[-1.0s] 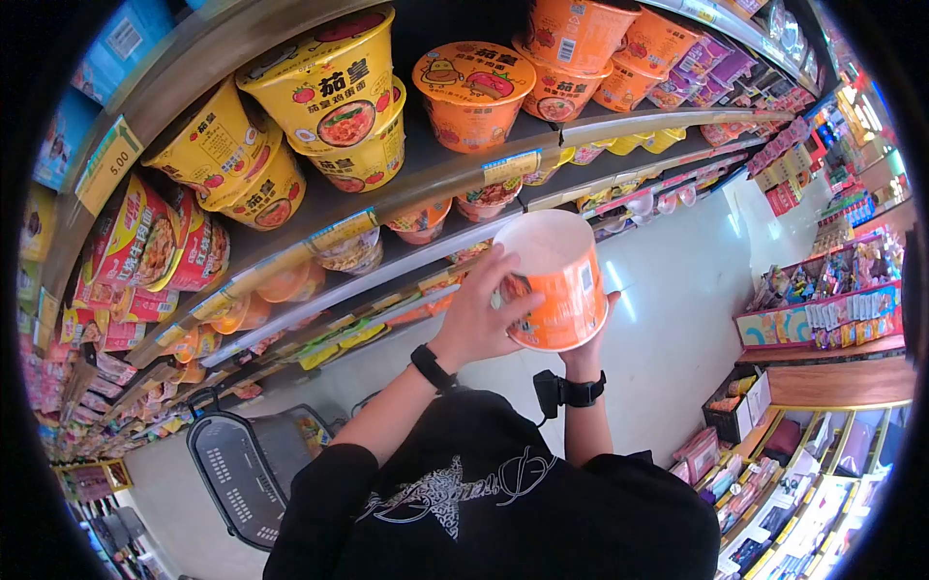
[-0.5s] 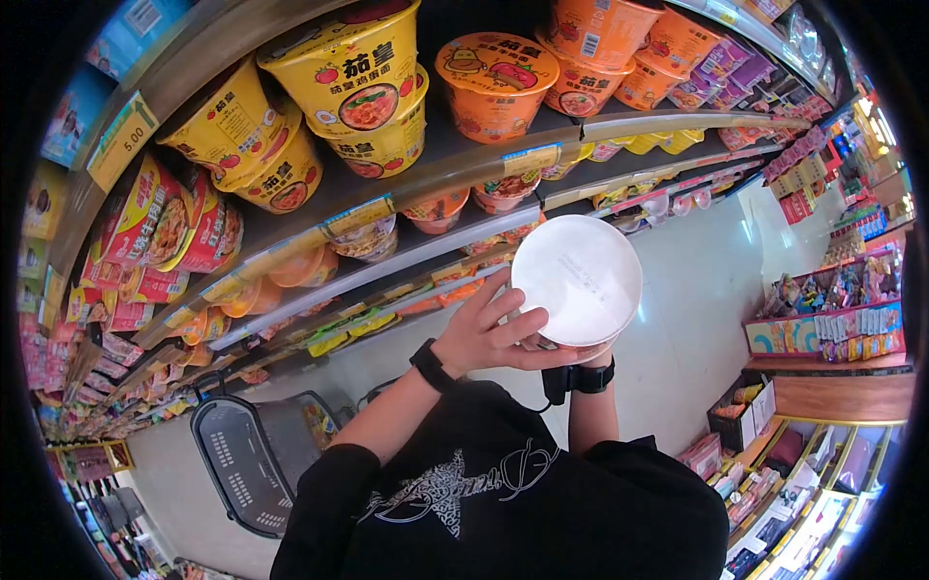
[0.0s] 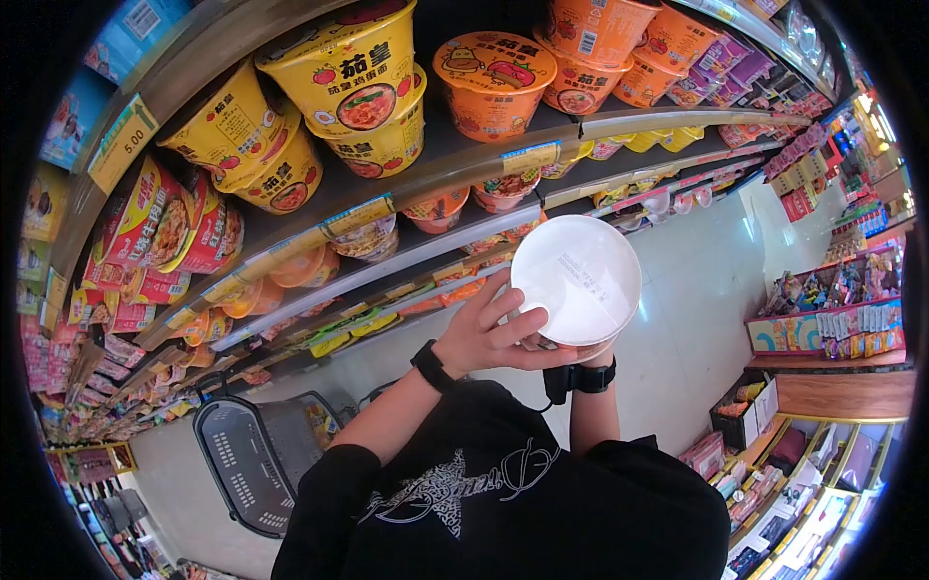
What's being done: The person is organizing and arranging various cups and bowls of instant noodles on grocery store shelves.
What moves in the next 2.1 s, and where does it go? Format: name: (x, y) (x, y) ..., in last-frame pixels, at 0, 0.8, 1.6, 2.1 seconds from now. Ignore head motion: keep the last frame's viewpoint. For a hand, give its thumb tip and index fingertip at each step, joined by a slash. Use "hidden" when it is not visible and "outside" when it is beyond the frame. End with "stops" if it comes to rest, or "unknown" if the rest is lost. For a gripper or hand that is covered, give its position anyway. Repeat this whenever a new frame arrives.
orange instant noodle cup: (576, 283) (582, 284) (539, 318) (396, 291)
left hand: (550, 334)/(573, 359) (590, 357)/(624, 359) (535, 378)/(555, 395) (412, 327)/(373, 286)

